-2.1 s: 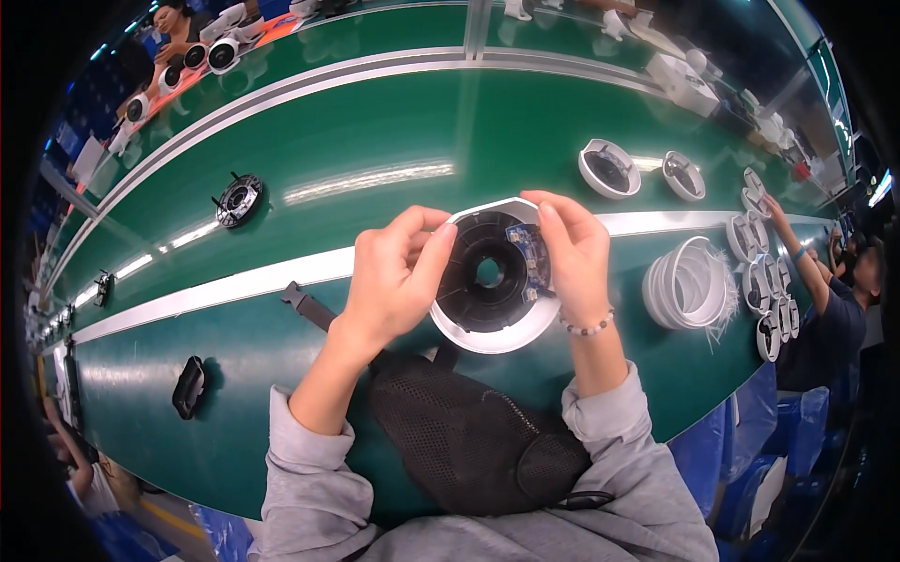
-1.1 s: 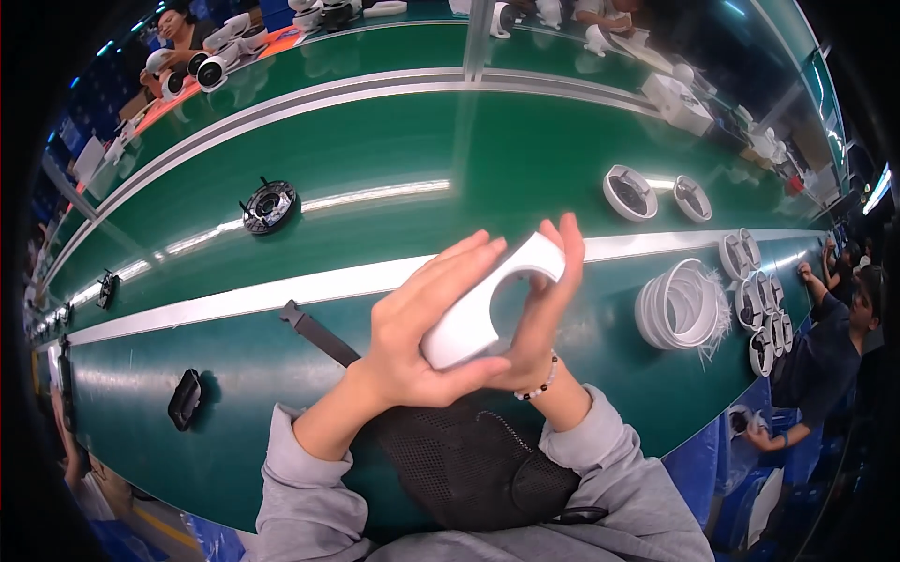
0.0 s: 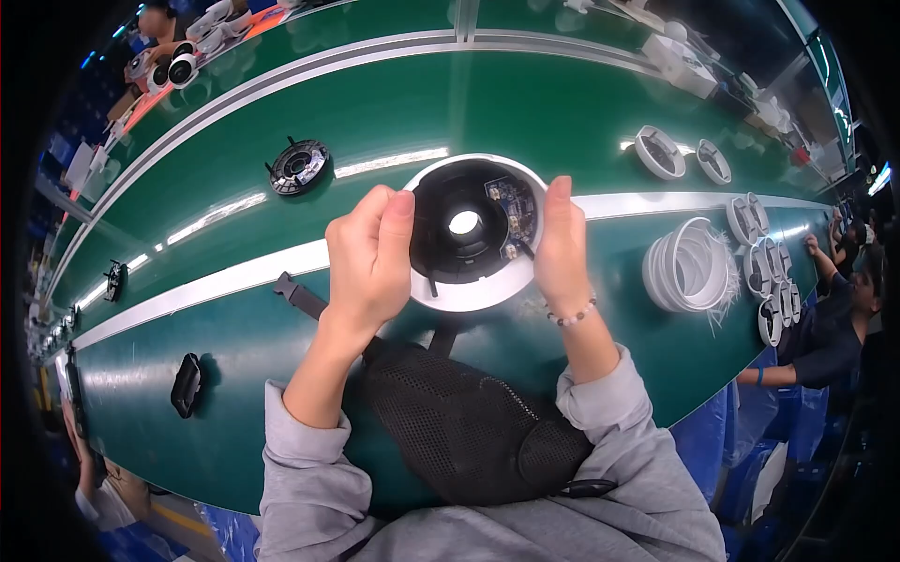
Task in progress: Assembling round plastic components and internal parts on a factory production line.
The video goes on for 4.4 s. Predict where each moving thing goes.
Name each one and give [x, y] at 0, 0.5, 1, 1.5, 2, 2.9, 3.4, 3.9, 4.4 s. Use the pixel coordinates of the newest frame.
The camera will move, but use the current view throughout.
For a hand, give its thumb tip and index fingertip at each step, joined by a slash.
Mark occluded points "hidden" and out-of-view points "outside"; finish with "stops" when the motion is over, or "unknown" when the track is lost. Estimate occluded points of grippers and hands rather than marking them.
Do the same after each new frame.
white housing with black insert: [475, 232] [388, 208] [402, 163] [382, 174] stops
black disc with circuit board: [298, 167] [298, 167] [298, 167] [320, 165] [247, 167] [186, 216] [263, 267] [224, 266] [240, 248]
white plastic ring: hidden hidden [660, 260] [646, 253] [465, 298] [439, 306] [391, 199] [322, 231] [305, 243]
left hand: [409, 195]/[396, 235] [351, 173]/[358, 208] [356, 139]/[350, 161] [309, 167]/[285, 149] [282, 181]/[275, 167] [271, 220]/[245, 197] [345, 257]/[315, 199] [269, 215]/[316, 203] [250, 220]/[304, 203]
right hand: [561, 181]/[521, 210] [508, 181]/[470, 185] [691, 282]/[708, 276] [686, 255]/[690, 260] [493, 261]/[501, 263] [424, 352]/[439, 252] [369, 237]/[398, 160] [306, 290]/[315, 168] [292, 302]/[312, 176]

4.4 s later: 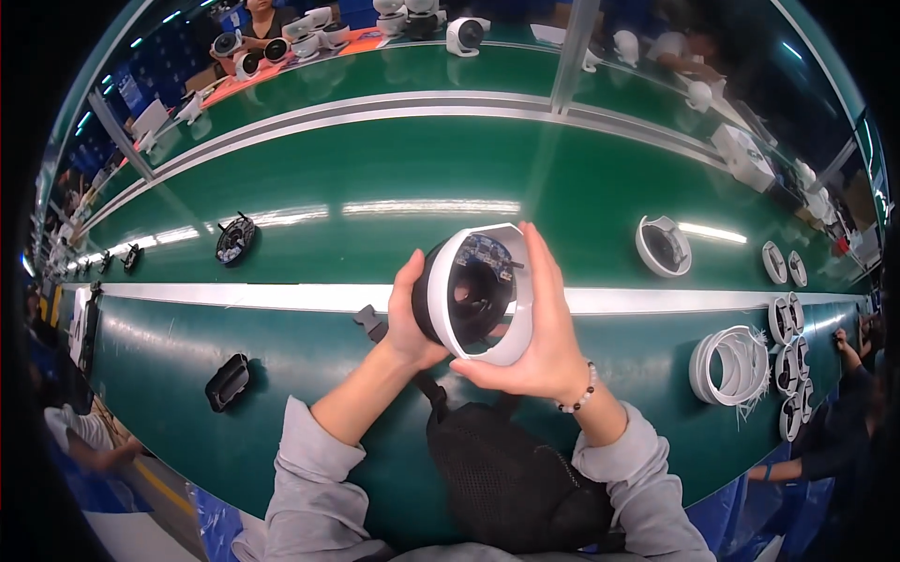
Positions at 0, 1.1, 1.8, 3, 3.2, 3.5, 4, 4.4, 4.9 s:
black disc with circuit board: [467, 292] [478, 299] [468, 310] [502, 282] [526, 297] [518, 295] [517, 327] [543, 326] [582, 256]
white plastic ring: [481, 294] [479, 298] [470, 308] [510, 286] [525, 302] [522, 298] [521, 330] [547, 319] [581, 255]
left hand: [413, 246]/[486, 248] [396, 263]/[484, 246] [460, 326]/[481, 244] [475, 286]/[464, 265] [510, 337]/[479, 300] [506, 326]/[480, 292] [499, 280]/[491, 287] [514, 313]/[502, 293] [486, 198]/[480, 223]
right hand: [466, 361]/[534, 226] [461, 362]/[525, 231] [448, 363]/[523, 245] [591, 253]/[553, 240] [602, 256]/[561, 245] [603, 242]/[564, 250] [578, 259]/[566, 276] [600, 271]/[575, 280] [693, 322]/[705, 318]

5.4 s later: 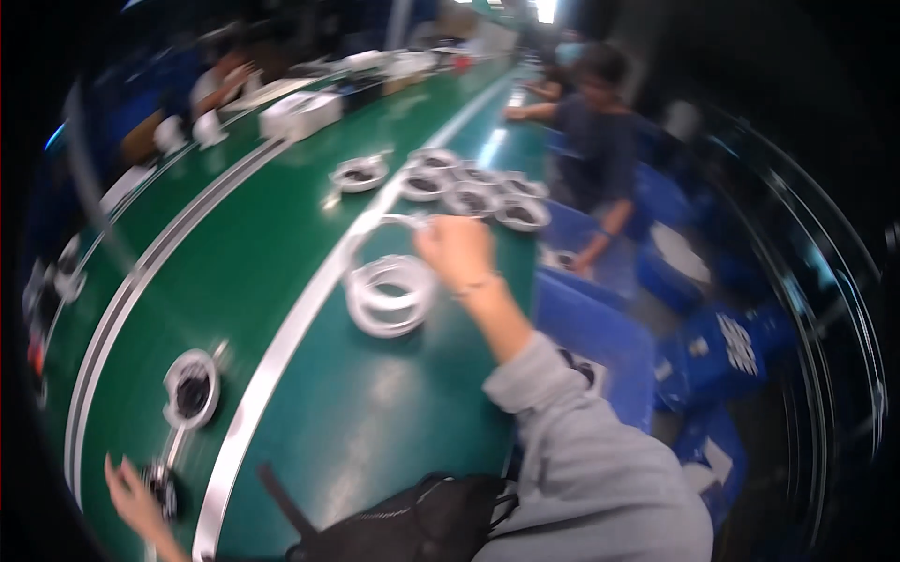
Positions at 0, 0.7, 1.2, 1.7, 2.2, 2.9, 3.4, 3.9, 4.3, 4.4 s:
black disc with circuit board: [162, 492] [169, 456] [170, 463] [196, 474] [211, 488] [225, 504] [205, 506] [206, 508] [200, 510] [197, 512]
white plastic ring: [387, 256] [290, 435] [270, 448] [185, 478] [194, 491] [222, 505] [201, 507] [203, 511] [199, 513] [195, 515]
left hand: [126, 460]/[112, 451] [169, 473]/[157, 465] [179, 487]/[160, 483] [179, 528]/[185, 469] [167, 514]/[176, 468] [178, 510]/[188, 472] [159, 533]/[172, 477] [157, 529]/[171, 473] [160, 532]/[173, 487] [163, 533]/[174, 494]
right hand: [421, 232]/[437, 238] [287, 448]/[278, 388] [292, 483]/[236, 400] [216, 531]/[156, 422] [240, 530]/[147, 431] [273, 542]/[159, 479] [250, 555]/[144, 470] [251, 557]/[148, 462] [244, 556]/[157, 459] [242, 557]/[155, 458]

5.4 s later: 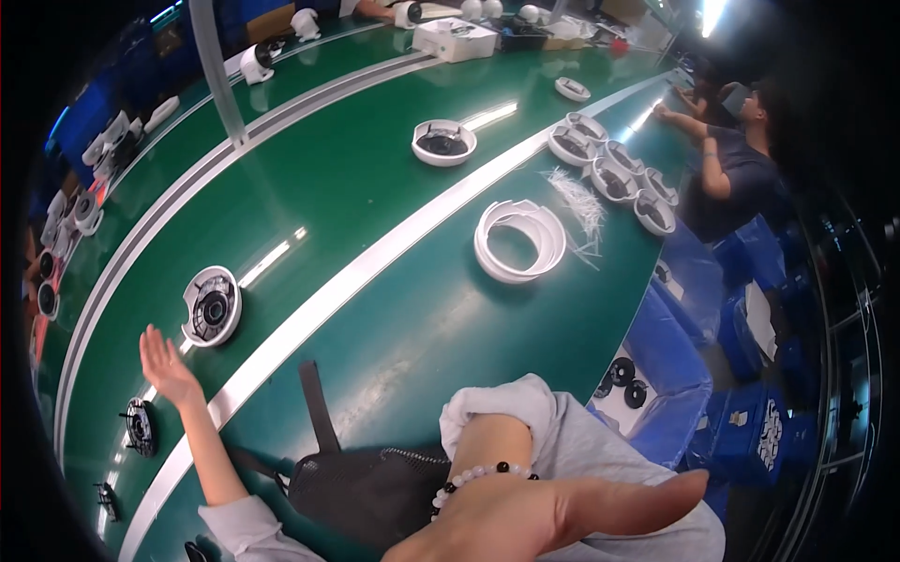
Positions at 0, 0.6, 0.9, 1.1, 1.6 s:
black disc with circuit board: [139, 426] [139, 426] [139, 426] [139, 426] [174, 383]
white plastic ring: [520, 236] [520, 236] [536, 234] [526, 212] [284, 400]
left hand: [144, 355]/[144, 332] [128, 417]/[108, 402] [116, 410]/[100, 402] [132, 413]/[118, 411] [158, 397]/[143, 388]
right hand: [697, 482]/outside [540, 207]/[556, 191] [579, 202]/[591, 204] [589, 175]/[598, 181] [343, 329]/[337, 295]

